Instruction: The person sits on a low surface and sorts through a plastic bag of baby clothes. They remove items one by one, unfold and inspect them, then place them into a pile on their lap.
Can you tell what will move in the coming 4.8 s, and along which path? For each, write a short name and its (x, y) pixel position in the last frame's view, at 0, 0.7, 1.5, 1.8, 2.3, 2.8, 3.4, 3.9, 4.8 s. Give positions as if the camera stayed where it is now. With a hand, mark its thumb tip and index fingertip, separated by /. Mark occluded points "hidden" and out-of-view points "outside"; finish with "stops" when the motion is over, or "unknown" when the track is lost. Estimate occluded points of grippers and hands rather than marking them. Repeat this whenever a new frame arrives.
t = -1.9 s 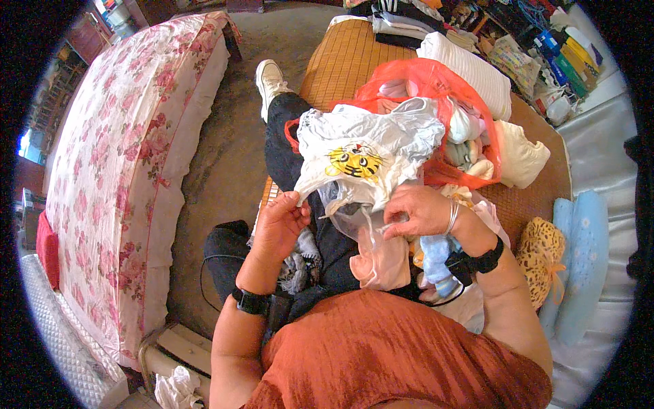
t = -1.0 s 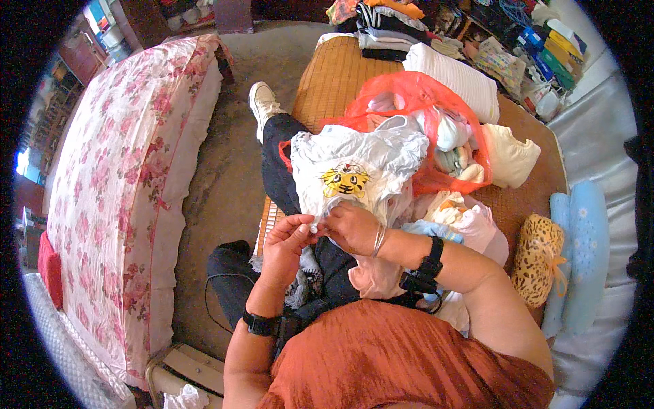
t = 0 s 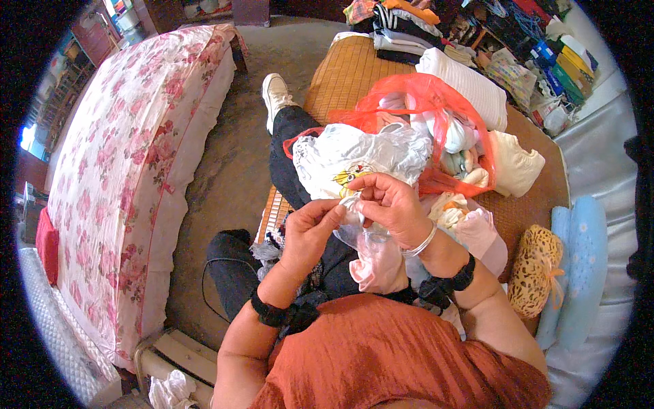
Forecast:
white baby romper with tiger print: (358, 158) (358, 170) (358, 172) (356, 173) (354, 173) (353, 172) (353, 179) (355, 179) (358, 171)
left hand: (342, 212)/(343, 207) (338, 232)/(337, 224) (329, 232)/(331, 226) (329, 233)/(331, 222) (322, 230)/(332, 213) (321, 236)/(325, 213) (308, 248)/(310, 225) (313, 234)/(308, 217) (353, 206)/(356, 206)
right hand: (355, 205)/(348, 190) (347, 233)/(344, 222) (344, 233)/(342, 228) (344, 232)/(342, 226) (340, 234)/(339, 229) (345, 228)/(340, 217) (391, 224)/(380, 206) (379, 230)/(373, 222) (382, 209)/(379, 206)

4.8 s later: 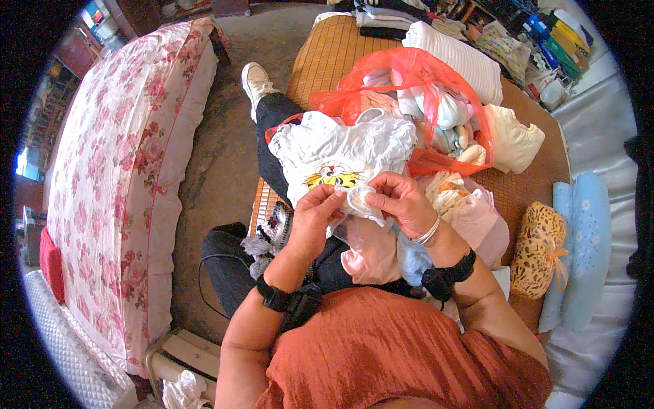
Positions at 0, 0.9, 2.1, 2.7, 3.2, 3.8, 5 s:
left hand: (339, 194)/(342, 194) (347, 223)/(356, 193) (336, 203)/(350, 202) (349, 212)/(353, 207) (355, 231)/(361, 222) (370, 234)/(375, 227) (373, 228)/(371, 197)
right hand: (369, 197)/(366, 192) (371, 200)/(369, 195) (369, 206)/(367, 212) (367, 212)/(364, 208) (372, 237)/(368, 232) (382, 239)/(382, 230) (382, 221)/(377, 218)

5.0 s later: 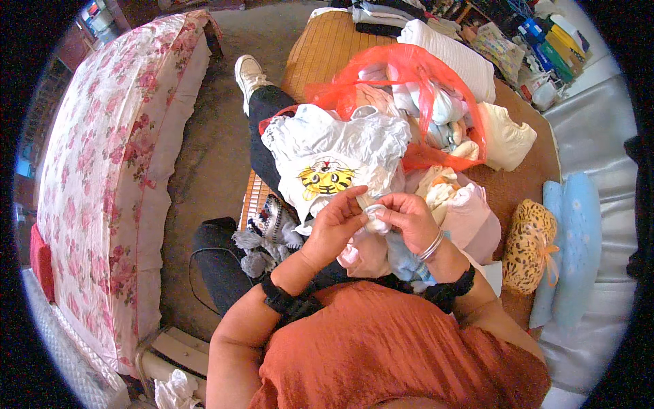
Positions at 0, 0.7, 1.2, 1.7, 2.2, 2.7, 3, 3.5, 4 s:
white baby romper with tiger print: (332, 156) (334, 157) (333, 157) (334, 158) (335, 158) (333, 156) (334, 159) (341, 163) (293, 103)
left hand: (368, 220)/(366, 189) (365, 225)/(370, 192) (365, 227)/(365, 185) (368, 227)/(365, 187) (373, 224)/(374, 193) (362, 206)/(359, 184) (350, 203)/(356, 183) (326, 236)/(325, 231) (177, 113)/(204, 91)
right hand: (377, 212)/(372, 210) (373, 214)/(373, 208) (378, 211)/(378, 203) (376, 217)/(377, 208) (377, 227)/(379, 210) (377, 232)/(379, 212) (392, 227)/(393, 208) (418, 203)/(416, 190) (415, 58)/(399, 54)

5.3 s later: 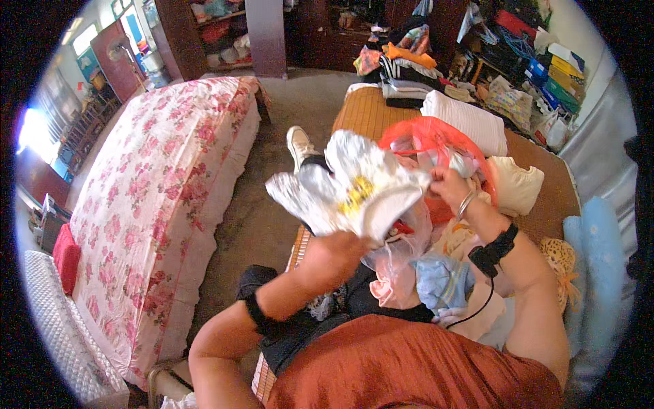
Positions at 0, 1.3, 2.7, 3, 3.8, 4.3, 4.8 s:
white baby romper with tiger print: (347, 187) (371, 230) (370, 237) (370, 236) (370, 241) (369, 233) (372, 233)
left hand: (357, 254)/(365, 245) (307, 221)/(311, 226) (278, 246)/(280, 249) (302, 256)/(299, 257) (363, 175)/(345, 184) (349, 162)/(350, 171) (340, 176)/(351, 184)
right hand: (426, 183)/(423, 180) (384, 299)/(365, 278) (385, 301)/(365, 284) (386, 301)/(366, 285) (396, 200)/(399, 193) (407, 190)/(406, 178) (405, 189)/(406, 172)

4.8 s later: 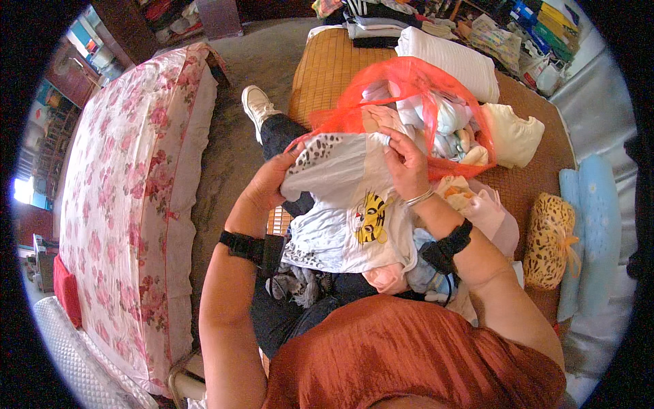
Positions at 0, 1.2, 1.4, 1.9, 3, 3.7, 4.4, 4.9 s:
white baby romper with tiger print: (349, 209) (350, 205) (348, 200) (338, 198) (331, 190) (330, 192) (323, 192) (334, 197)
left hand: (300, 145)/(316, 151) (310, 156)/(299, 165) (287, 132)/(292, 131) (251, 126)/(251, 115) (245, 150)/(237, 132) (241, 151)/(232, 132) (250, 151)/(249, 144) (242, 158)/(247, 159)
right hand: (386, 149)/(384, 129) (406, 136)/(390, 134) (410, 137)/(388, 135) (401, 177)/(395, 164) (415, 160)/(405, 132) (411, 155)/(405, 139) (393, 198)/(394, 182) (420, 212)/(421, 207)

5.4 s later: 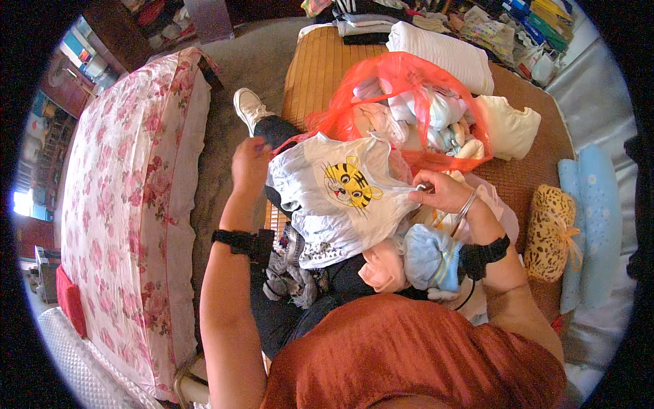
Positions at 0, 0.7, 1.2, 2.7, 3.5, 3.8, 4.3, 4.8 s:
white baby romper with tiger print: (332, 197) (334, 189) (212, 153) (169, 221) (161, 261) (220, 159) (343, 150) (343, 175)
left hand: (268, 149)/(265, 149) (328, 112)/(328, 106) (118, 128)/(122, 116) unknown
right hand: (412, 197)/(416, 192) (412, 167)/(411, 149) (269, 23)/(282, 12) outside unknown

